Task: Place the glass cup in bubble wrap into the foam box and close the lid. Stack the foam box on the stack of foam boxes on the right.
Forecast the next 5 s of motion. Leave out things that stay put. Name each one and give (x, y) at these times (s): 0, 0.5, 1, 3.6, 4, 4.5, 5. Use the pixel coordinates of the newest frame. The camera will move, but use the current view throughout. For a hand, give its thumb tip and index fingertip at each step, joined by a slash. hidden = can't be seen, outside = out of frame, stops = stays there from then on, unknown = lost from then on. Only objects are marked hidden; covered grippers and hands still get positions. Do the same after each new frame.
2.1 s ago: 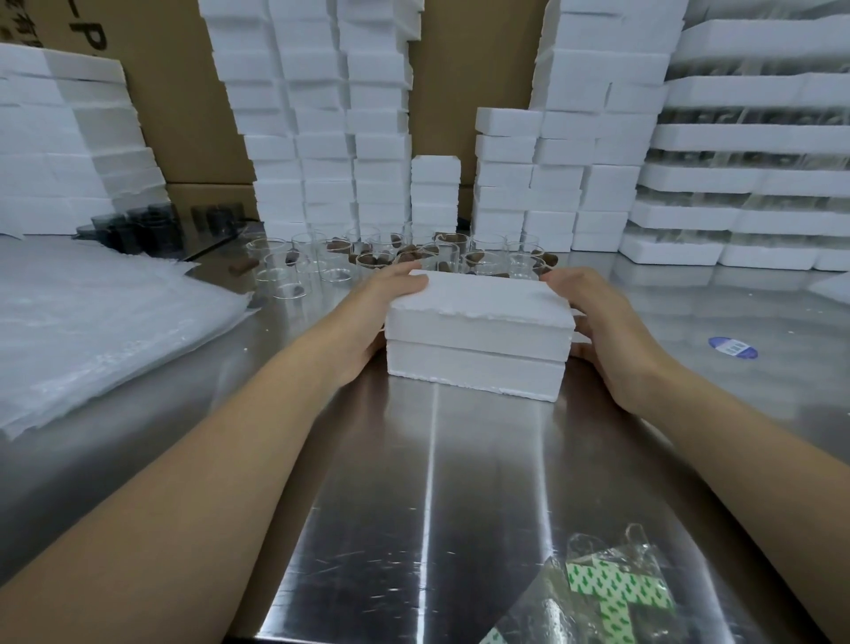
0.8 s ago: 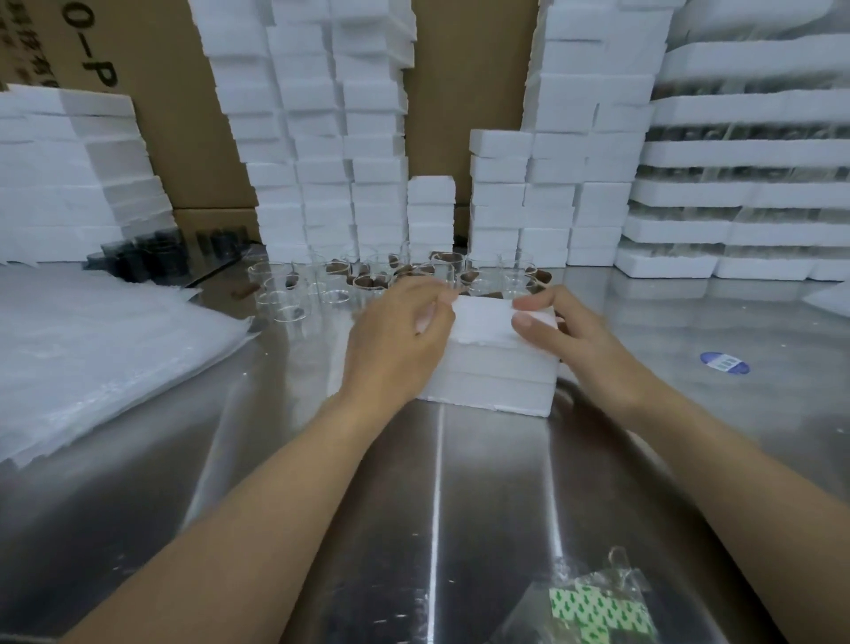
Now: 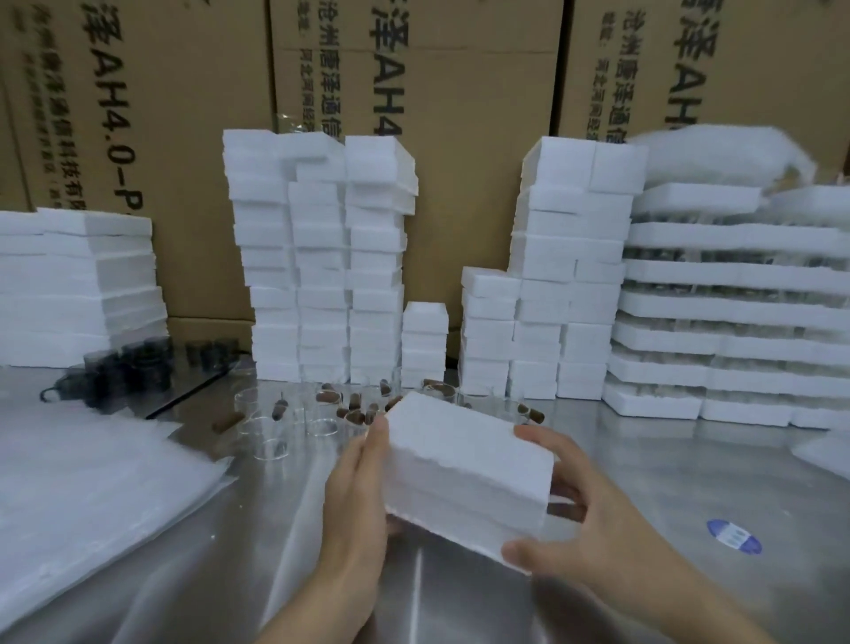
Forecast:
closed white foam box: (465, 478) (469, 398) hidden (495, 253) stops
white foam box base: (425, 317) (425, 317) (425, 317) hidden (494, 308) (679, 455) (679, 458)
white foam box lid: (424, 341) (424, 341) (424, 341) hidden (486, 344) (676, 498) (672, 498)
left hand: (376, 411)/(397, 422) (346, 407)/(389, 419) unknown
right hand: (507, 562)/(519, 430) (504, 507)/(542, 377) unknown

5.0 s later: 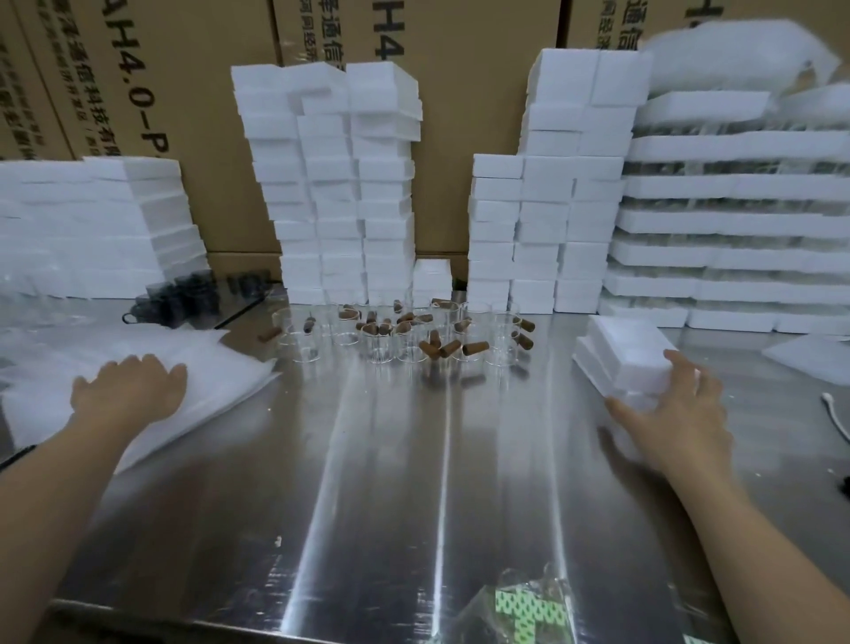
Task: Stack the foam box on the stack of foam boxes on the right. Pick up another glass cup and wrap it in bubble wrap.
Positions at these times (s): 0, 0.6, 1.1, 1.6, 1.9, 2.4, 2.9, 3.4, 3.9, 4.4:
clear bubble wrap pouch: hidden (154, 378) (223, 273) (457, 432) (456, 437) (447, 430) (432, 430) (443, 430) (445, 429) (453, 438)
left hand: (174, 362)/(142, 372) (173, 359)/(155, 362) (210, 263)/(205, 263) (458, 383)/(453, 405) (479, 411)/(479, 391) (447, 398)/(439, 359) (424, 377)/(423, 328) (487, 427)/(481, 390) (489, 428)/(483, 392) (459, 351)/(455, 346)
right hand: (608, 399)/(668, 357) (609, 397)/(661, 359) (616, 399)/(666, 359) (625, 400)/(673, 358) (612, 381)/(641, 337) (490, 448)/(486, 425) (492, 444)/(487, 422) (508, 396)/(503, 395) (513, 354)/(519, 326) (502, 346)/(500, 346)

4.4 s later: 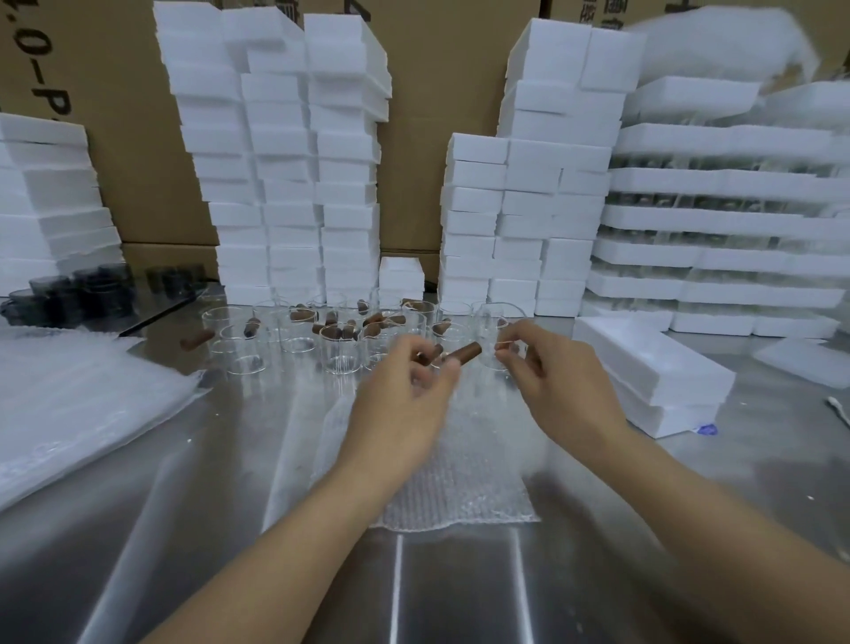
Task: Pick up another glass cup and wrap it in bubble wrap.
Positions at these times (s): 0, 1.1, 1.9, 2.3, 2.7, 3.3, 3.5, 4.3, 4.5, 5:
glass cup with wooden handle: (501, 337) (470, 290) (463, 295) (464, 305) (468, 296) (470, 297) (471, 296) (497, 298) (474, 323) (465, 318)
left hand: (456, 355)/(448, 350) (459, 344)/(473, 335) (457, 349)/(471, 343) (472, 359)/(452, 350) (465, 356)/(442, 346) (469, 357)/(448, 346) (471, 358)/(450, 346) (440, 347)/(447, 328) (447, 314)/(443, 320) (440, 324)/(456, 340)
right hand: (503, 349)/(500, 349) (478, 344)/(480, 341) (475, 348)/(476, 346) (458, 353)/(446, 349) (462, 348)/(438, 346) (462, 351)/(441, 357) (464, 350)/(443, 359) (500, 332)/(487, 338) (517, 336)/(505, 326) (476, 354)/(500, 303)

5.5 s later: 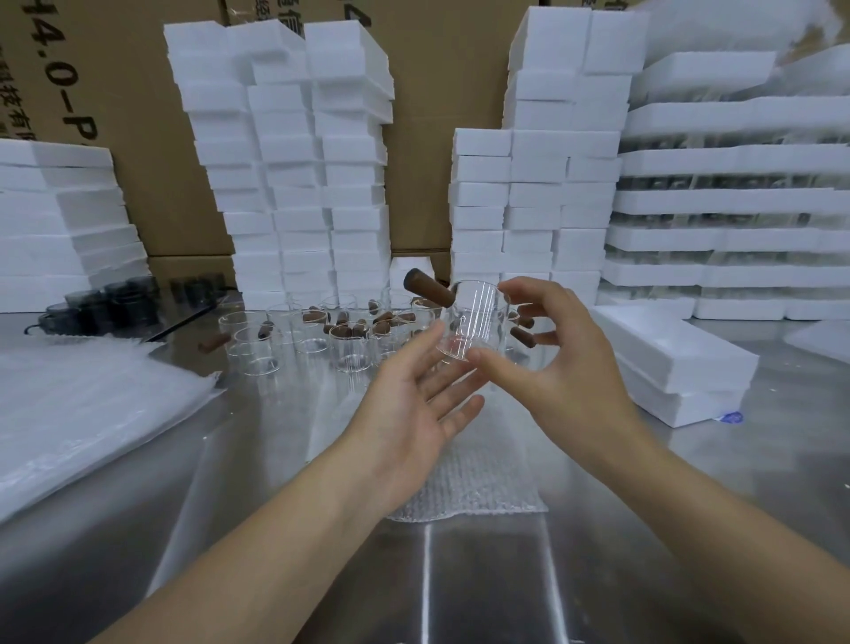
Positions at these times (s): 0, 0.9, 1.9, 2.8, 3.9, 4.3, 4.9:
clear bubble wrap pouch: (449, 461) (449, 461) (419, 450) (449, 385) (500, 387) (510, 402) (505, 391)
glass cup with wooden handle: (474, 320) (458, 334) (540, 306) (465, 385) (450, 350) (455, 359) (449, 349)
left hand: (447, 322)/(470, 342) (427, 308)/(474, 350) (501, 438)/(494, 424) (479, 361)/(488, 352) (452, 334)/(447, 317) (462, 341)/(444, 309) (460, 328)/(466, 323)
right hand: (474, 349)/(500, 289) (457, 365)/(477, 306) (543, 321)/(532, 340) (485, 386)/(492, 411) (488, 398)/(471, 378) unknown

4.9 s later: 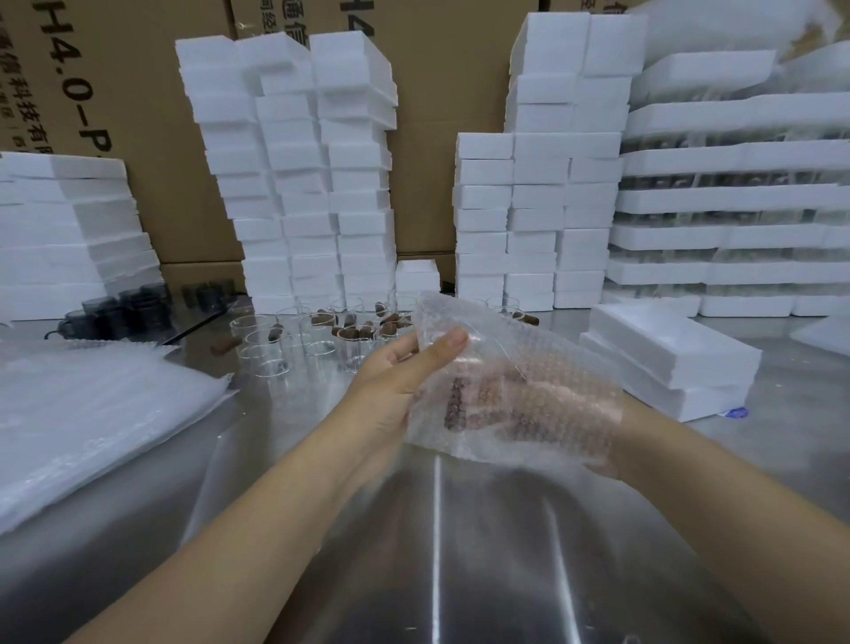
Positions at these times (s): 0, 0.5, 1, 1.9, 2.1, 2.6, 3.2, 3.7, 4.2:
clear bubble wrap pouch: (509, 386) (467, 344) (475, 358) (483, 338) (485, 347) (470, 346) (468, 371) (455, 386) (436, 375)
glass cup with wooden handle: (454, 348) (421, 332) (442, 349) (447, 344) (452, 347) (453, 355) (458, 368) (452, 368) (433, 359)
left hand: (464, 326)/(470, 322) (403, 303)/(430, 314) (449, 320)/(454, 330) (425, 305)/(452, 324) (447, 316)/(456, 327) (453, 319)/(464, 339) (463, 336)/(469, 334) (465, 333)/(471, 331) (429, 314)/(434, 320)
right hand: (502, 394)/(479, 385) (547, 273)/(536, 263) (524, 326)/(521, 319) (434, 415)/(439, 431) (441, 415)/(460, 423) (471, 381)/(482, 340) (491, 371)/(481, 355) (482, 367)/(475, 380) (481, 366)/(465, 359)

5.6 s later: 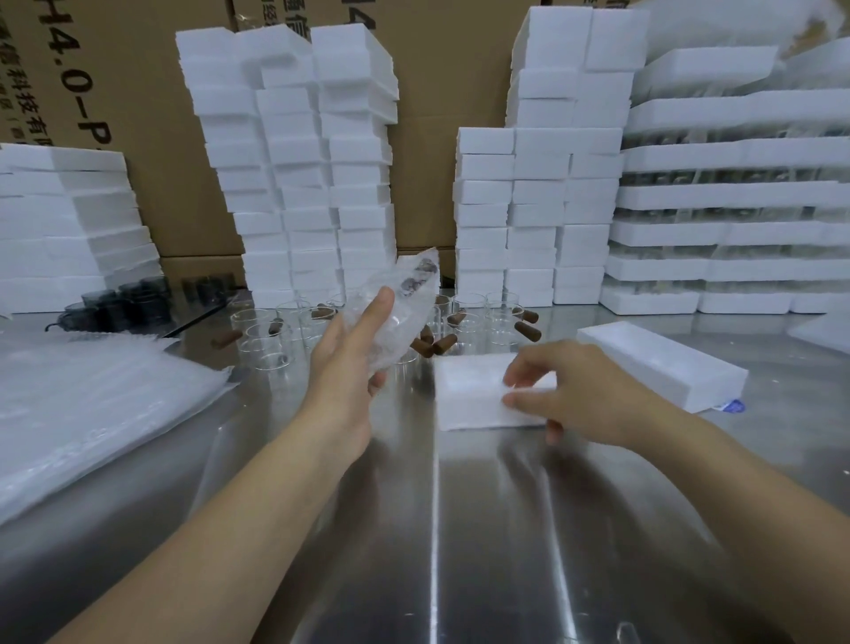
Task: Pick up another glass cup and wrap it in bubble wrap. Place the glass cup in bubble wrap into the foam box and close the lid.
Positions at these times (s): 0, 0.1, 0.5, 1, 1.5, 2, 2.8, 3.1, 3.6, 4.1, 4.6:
white foam box base: (502, 390) (481, 409) (494, 405) (487, 421) stops
white foam box lid: (663, 364) (663, 364) (663, 364) (663, 364) (663, 364) (664, 366) (542, 276) (500, 289) (488, 308) (480, 354) (486, 380)
clear bubble wrap pouch: (396, 308) (406, 315) (452, 347) (461, 379) (458, 383) (461, 390) (461, 392) (461, 392) (461, 392) (461, 392) hidden
glass cup with wooden handle: (385, 323) (392, 327) (436, 355) (448, 379) (446, 383) (449, 389) (446, 392) (446, 392) (446, 392) (446, 392) hidden
left hand: (394, 290)/(386, 286) (418, 301)/(409, 292) (472, 359)/(444, 343) (469, 397)/(456, 351) (469, 391)/(455, 337) (477, 390)/(473, 350) (424, 294)/(424, 288) (401, 301)/(401, 291) (385, 311)/(401, 284) (390, 330)/(401, 305) (404, 342)/(416, 342)
right hand: (506, 393)/(511, 387) (488, 418)/(494, 409) (509, 391)/(514, 389) (500, 376)/(523, 397) (494, 389)/(512, 394) (592, 369)/(606, 343) (545, 321)/(526, 300) (519, 320)/(521, 280) (605, 250)/(575, 288) (540, 305)/(549, 309) (528, 327)/(538, 331)

